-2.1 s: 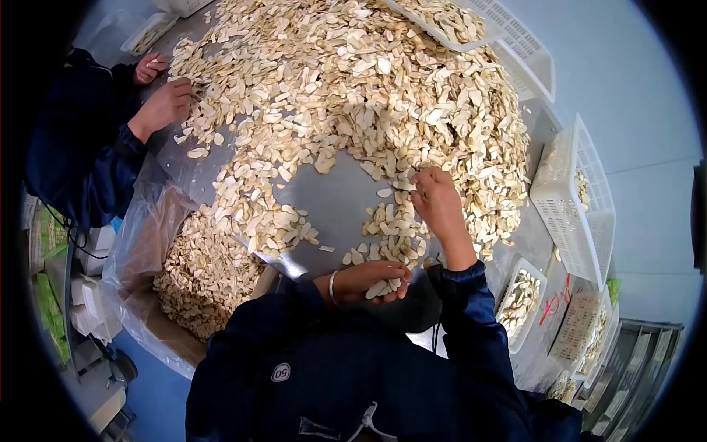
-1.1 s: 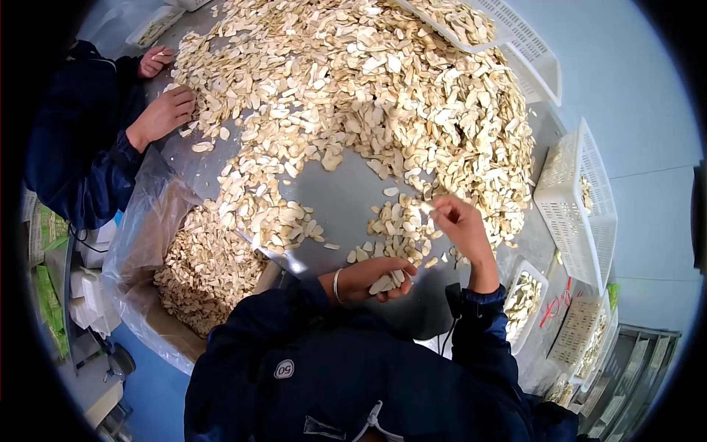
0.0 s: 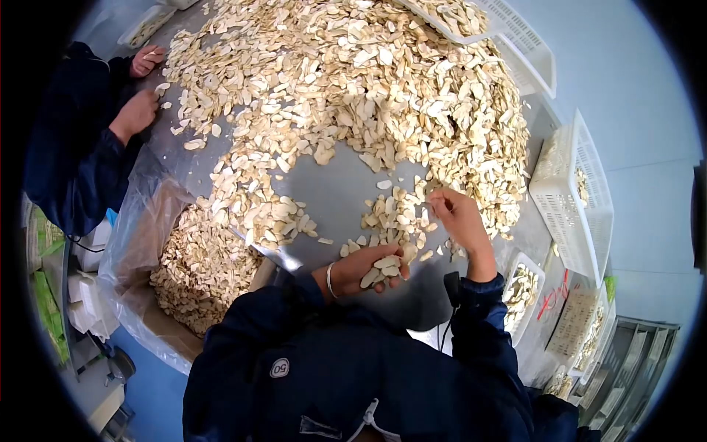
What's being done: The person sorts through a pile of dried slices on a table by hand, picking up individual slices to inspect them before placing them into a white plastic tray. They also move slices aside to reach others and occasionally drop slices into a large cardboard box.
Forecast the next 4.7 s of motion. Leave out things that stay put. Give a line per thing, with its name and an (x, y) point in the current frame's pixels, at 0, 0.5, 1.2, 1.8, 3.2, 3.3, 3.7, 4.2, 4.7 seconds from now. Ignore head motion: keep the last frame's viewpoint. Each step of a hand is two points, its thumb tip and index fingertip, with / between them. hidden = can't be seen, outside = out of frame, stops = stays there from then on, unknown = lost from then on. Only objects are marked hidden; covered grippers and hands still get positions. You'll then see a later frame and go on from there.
handful of dried slices: (381, 270) (381, 275) (380, 283) (381, 283) (381, 289) (380, 289) (381, 288) (383, 284) (383, 281)
oval pale dried slice: hidden hidden hidden (402, 205) (421, 224) (424, 222) (426, 230) (425, 233) hidden
left hand: (395, 244)/(409, 258) (399, 257)/(408, 265) (403, 268)/(410, 278) (403, 267)/(409, 277) (403, 280)/(410, 286) (402, 278)/(410, 285) (403, 276)/(410, 283) (404, 266)/(411, 280) (404, 266)/(410, 279)
right hand: (434, 206)/(432, 202) (425, 223)/(424, 214) (415, 214)/(414, 207) (408, 208)/(412, 201) (421, 226)/(421, 214) (422, 224)/(422, 212) (448, 208)/(427, 206) (432, 237)/(423, 213) (426, 247)/(418, 236)

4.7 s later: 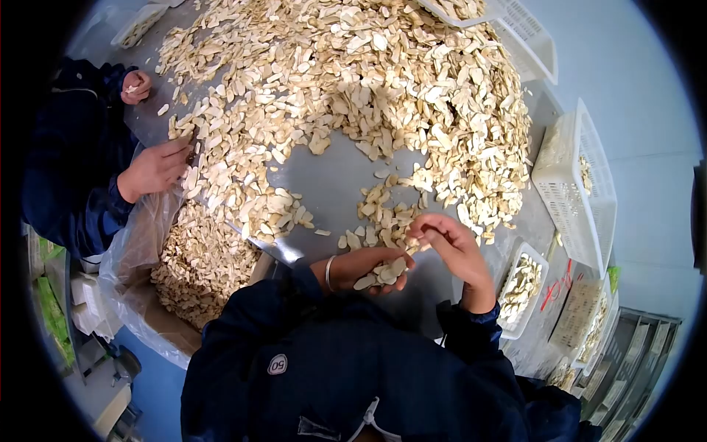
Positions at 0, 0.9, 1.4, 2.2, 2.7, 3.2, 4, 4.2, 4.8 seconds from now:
handful of dried slices: (382, 273) (378, 291) (380, 281) (377, 286) (376, 286) (377, 285) (380, 275) stops
left hand: (403, 257)/(410, 270) (405, 280)/(409, 290) (403, 267)/(409, 279) (404, 274)/(409, 283) (404, 273)/(409, 283) (406, 271)/(411, 282) (402, 252)/(410, 272) stops
right hand: (426, 237)/(417, 226) (420, 243)/(417, 234) (425, 241)/(423, 227) (399, 213)/(400, 198) (427, 206)/(428, 191) (407, 201)/(405, 190) (428, 201)/(425, 189) (414, 203)/(413, 187) (445, 178)/(441, 173)

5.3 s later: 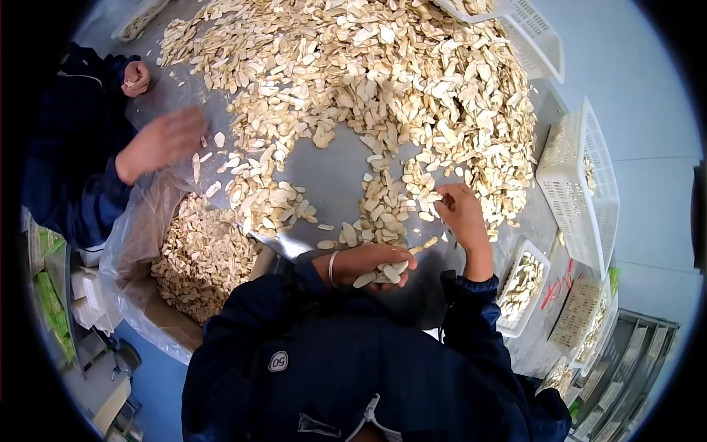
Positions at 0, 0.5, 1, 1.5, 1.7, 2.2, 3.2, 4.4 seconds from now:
right hand: (440, 201)/(442, 191) (438, 206)/(441, 198) (437, 205)/(436, 200) (436, 206)/(433, 197) (435, 207)/(431, 201) (435, 209)/(433, 202) (422, 210)/(426, 205) (416, 193)/(413, 196)

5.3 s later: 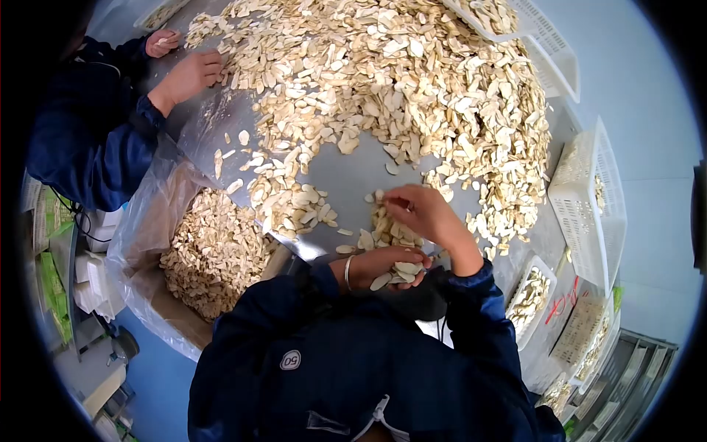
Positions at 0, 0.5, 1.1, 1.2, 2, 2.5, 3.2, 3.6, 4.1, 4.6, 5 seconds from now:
right hand: (395, 207)/(392, 194) (404, 182)/(406, 172) (407, 173)/(408, 169) (407, 174)/(408, 169) (409, 187)/(409, 176) (406, 202)/(418, 199) (420, 205)/(425, 205) (418, 220)/(425, 218) (476, 229)/(469, 226) (488, 234)/(484, 225) (471, 238)/(473, 232)

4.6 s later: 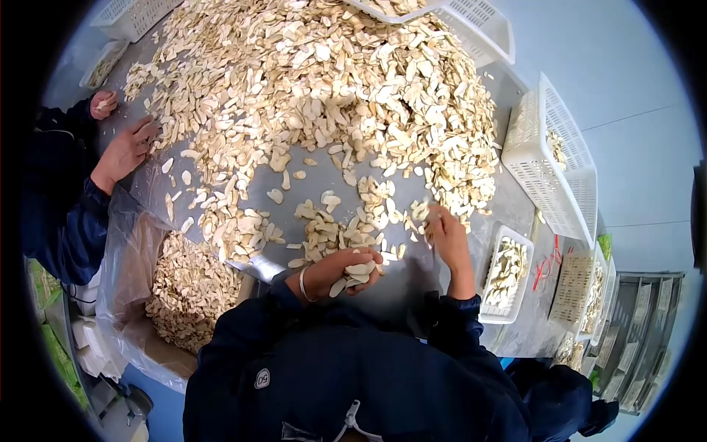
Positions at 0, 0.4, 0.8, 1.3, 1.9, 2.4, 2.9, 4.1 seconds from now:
right hand: (439, 217)/(433, 208) (421, 224)/(423, 218) (424, 232)/(422, 224) (463, 228)/(459, 222) (443, 226)/(447, 213) (457, 218)/(455, 217) (436, 216)/(442, 214) (444, 197)/(442, 203)

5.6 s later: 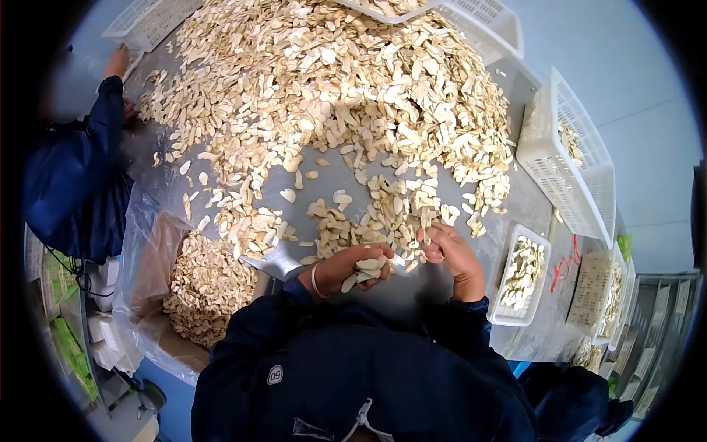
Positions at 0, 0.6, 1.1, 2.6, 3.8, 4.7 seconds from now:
handful of dried slices: (366, 271) (365, 271) (366, 271) (368, 275) (373, 273) (366, 290)
narrow dried slice: (423, 235) (387, 252) (388, 254) (386, 254) (386, 252) (388, 278)
left hand: (380, 248)/(393, 258) (379, 247)/(396, 249) (381, 249)/(396, 251) (386, 257)/(396, 255) (386, 258)/(397, 256) (385, 282)/(395, 280)
right hand: (428, 233)/(419, 237) (392, 265)/(403, 267) (394, 267)/(404, 269) (392, 265)/(402, 268) (394, 264)/(406, 266) (395, 294)/(394, 271)

